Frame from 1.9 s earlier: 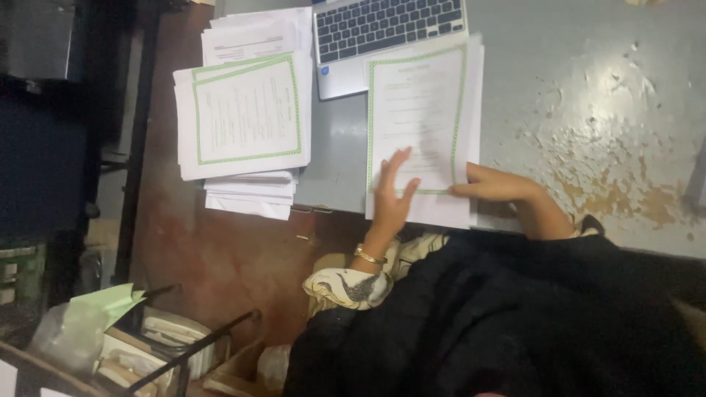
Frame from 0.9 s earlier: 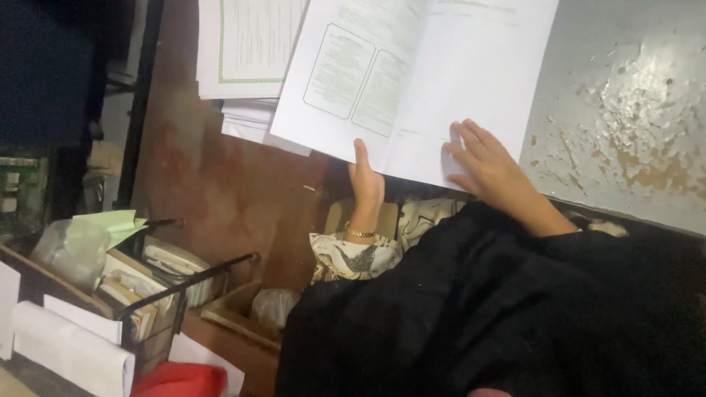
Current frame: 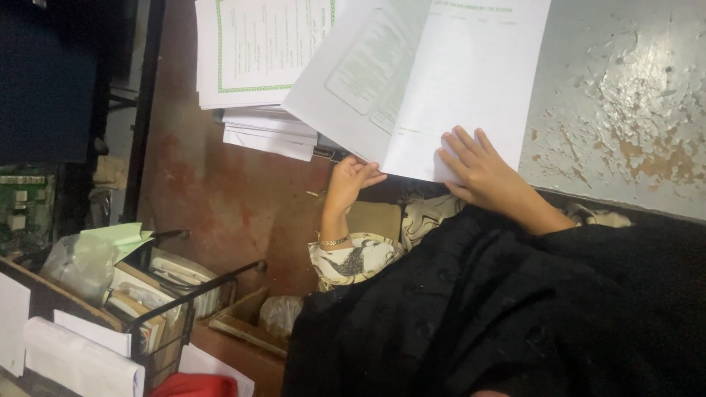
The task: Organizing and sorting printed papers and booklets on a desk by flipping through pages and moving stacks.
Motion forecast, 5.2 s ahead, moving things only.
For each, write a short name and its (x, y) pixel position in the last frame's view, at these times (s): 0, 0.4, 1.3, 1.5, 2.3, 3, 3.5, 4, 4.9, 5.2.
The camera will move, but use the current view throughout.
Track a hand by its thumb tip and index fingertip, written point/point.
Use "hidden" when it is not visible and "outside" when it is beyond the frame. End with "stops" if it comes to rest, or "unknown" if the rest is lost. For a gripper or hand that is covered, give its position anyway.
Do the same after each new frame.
white booklet with green border: (417, 79) (420, 77) (422, 88) (419, 80) (420, 83) (470, 123) (584, 97) (612, 92) (679, 79) (679, 79)
white booklet with green border: hidden hidden hidden hidden (503, 8) (503, 8) (503, 8) (503, 8) (468, 80) (466, 83)
left hand: (376, 165)/(373, 161) (370, 160)/(369, 160) (359, 152)/(355, 158) (357, 154)/(352, 145) (349, 147)/(356, 142) (417, 181)/(433, 168) (451, 194)/(451, 164) (431, 175)/(431, 158) (418, 155)/(411, 139) (397, 155)/(404, 128)
right hand: (447, 185)/(436, 153) (469, 174)/(448, 145) (597, 19)/(589, 22) outside (493, 150)/(477, 140) (537, 188)/(508, 200) (616, 171)/(633, 161) unknown

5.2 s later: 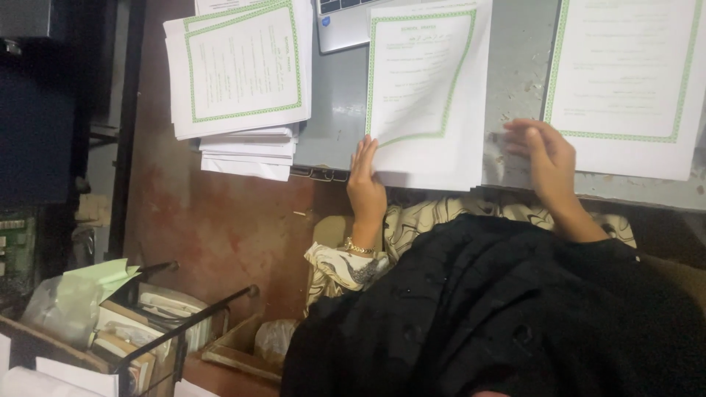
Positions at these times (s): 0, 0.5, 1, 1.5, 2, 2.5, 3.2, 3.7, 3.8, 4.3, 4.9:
white booklet with green border: (427, 94) (402, 109) (384, 100) (380, 94) (382, 95) (382, 94) (379, 91) (366, 87) (366, 87) (371, 99) (378, 98)
left hand: (372, 167)/(375, 140) (337, 160)/(350, 162) (345, 163)/(355, 163) (346, 164)/(354, 161) (349, 166)/(354, 162) (353, 167)/(355, 163) (355, 164)/(355, 154) (348, 162)/(347, 156) (347, 163)/(345, 156) (329, 161)/(334, 159) (325, 157)/(334, 156)
right hand: (528, 130)/(512, 123) (513, 139)/(512, 116) (393, 184)/(386, 159) (410, 188)/(400, 154) (416, 186)/(407, 152) (403, 189)/(394, 151) (408, 184)/(385, 165) (439, 153)/(431, 147) (446, 146)/(438, 142) (491, 100)/(483, 98) outside

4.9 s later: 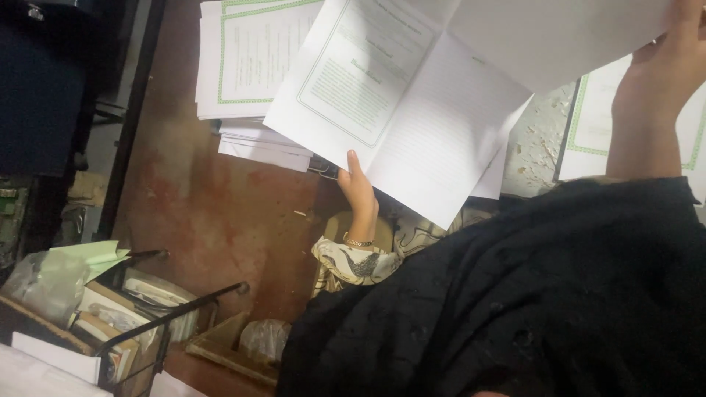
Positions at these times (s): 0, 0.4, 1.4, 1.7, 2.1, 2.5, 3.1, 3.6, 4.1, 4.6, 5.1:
white booklet with green border: (414, 99) (406, 99) (483, 108) (492, 110) (496, 113) (657, 82) (656, 105) stops
white booklet with green border: (494, 32) (494, 32) (494, 32) (494, 32) (494, 32) (494, 32) (494, 32) (494, 32) (519, 54) (502, 76) (474, 109)
left hand: (349, 154)/(357, 154) (338, 159)/(342, 158) (394, 172)/(409, 161) (397, 181)/(414, 160) (418, 182)/(417, 161) (446, 202)/(446, 172) (440, 194)/(440, 177) (439, 198)/(439, 175) (435, 189)/(435, 181) (401, 178)/(407, 150) (374, 166)/(381, 171)
right hand: outside (534, 92)/(525, 96) (488, 209)/(477, 214) (521, 184)/(482, 201) (507, 178)/(512, 170) (682, 163)/(705, 141) (690, 160)/outside (515, 158)/(507, 147) (528, 155)/(517, 143) (526, 159)/(517, 145) (548, 155)/(542, 135)

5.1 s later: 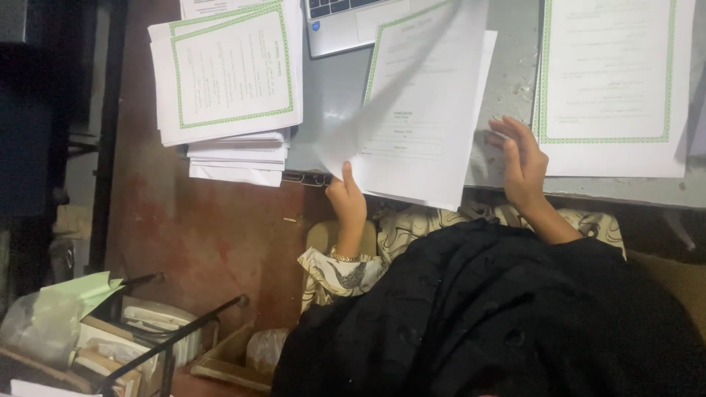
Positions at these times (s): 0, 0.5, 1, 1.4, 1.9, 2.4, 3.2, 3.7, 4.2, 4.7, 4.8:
white booklet with green border: (414, 110) (360, 108) (353, 110) (350, 105) (361, 102) (371, 112) (379, 114) (435, 125) (451, 126) (605, 74) (608, 75)
left hand: (345, 168)/(354, 171) (337, 169)/(344, 164) (342, 168)/(341, 159) (339, 169)/(335, 162) (320, 171)/(319, 176) (316, 172)/(315, 177) (346, 169)/(327, 163) (382, 178)/(389, 172) (396, 200)/(397, 170) (399, 195)/(394, 166) (399, 194)/(393, 167)
right hand: (509, 140)/(502, 120) (416, 171)/(410, 148) (372, 185)/(359, 162) (434, 160)/(426, 150) (564, 36)/(568, 14) outside (475, 224)/(468, 205) (466, 199)/(458, 209) (470, 180)/(479, 189) (636, 120)/(669, 105) (643, 122)/(671, 113)

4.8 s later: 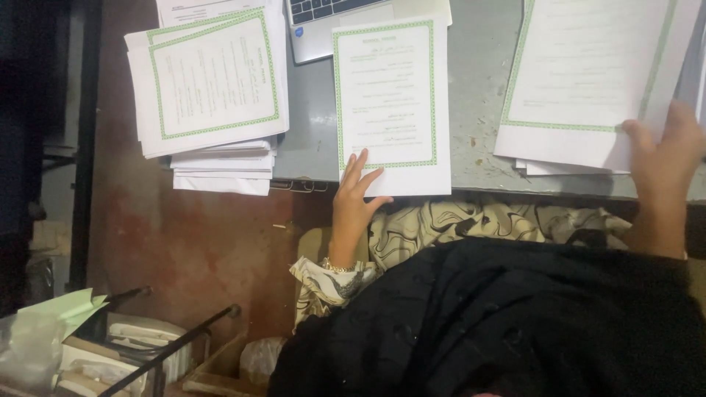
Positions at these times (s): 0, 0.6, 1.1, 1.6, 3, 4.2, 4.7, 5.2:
white booklet with green border: (590, 75) (573, 92) stops
white booklet with green border: (392, 107) (392, 107) (392, 107) (392, 116) (345, 111) (361, 116) (352, 118) (368, 124)
left hand: (390, 198)/(384, 172) (394, 201)/(385, 178) (381, 184)/(378, 170) (342, 181)/(346, 160) (319, 179)/(310, 174) (294, 179)/(305, 191) (292, 180)/(303, 188) (300, 197)/(309, 175)
right hand: (625, 120)/(651, 110) (472, 155)/(470, 138) (464, 154)/(453, 142) (469, 151)/(458, 141) (386, 191)/(362, 174) outside (503, 67)/(501, 55) (452, 185)/(441, 158)

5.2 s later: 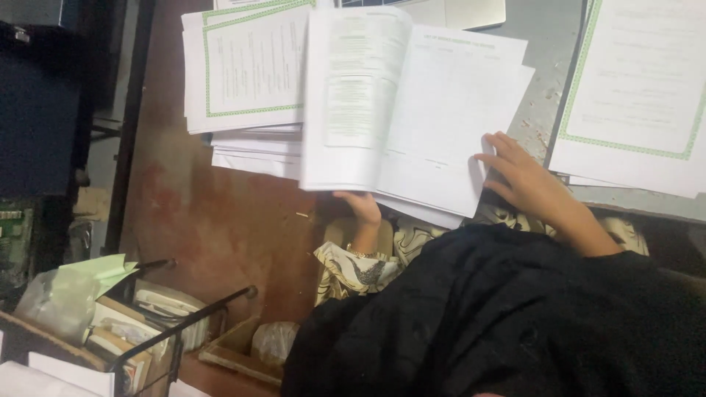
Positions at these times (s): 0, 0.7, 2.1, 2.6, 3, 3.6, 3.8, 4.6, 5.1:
white booklet with green border: (406, 116) (448, 117) (641, 87) stops
white booklet with green border: (436, 215) (436, 215) (442, 135) (408, 102) (418, 106) (419, 96) stops
left hand: (331, 184)/(340, 163) (397, 168)/(361, 143) (408, 210)/(446, 167) (370, 178)/(377, 178) (407, 183)/(411, 171) (436, 193)/(434, 169) (434, 192)/(431, 171) (431, 184)/(430, 176) (392, 181)/(382, 146)
right hand: (487, 185)/(479, 156) (487, 170)/(478, 139) (662, 116)/(680, 91) (536, 140)/(536, 121) (533, 143)/(534, 124) (475, 182)/(473, 153) (489, 170)/(477, 151) (491, 173)/(478, 149) (492, 172)/(485, 144)

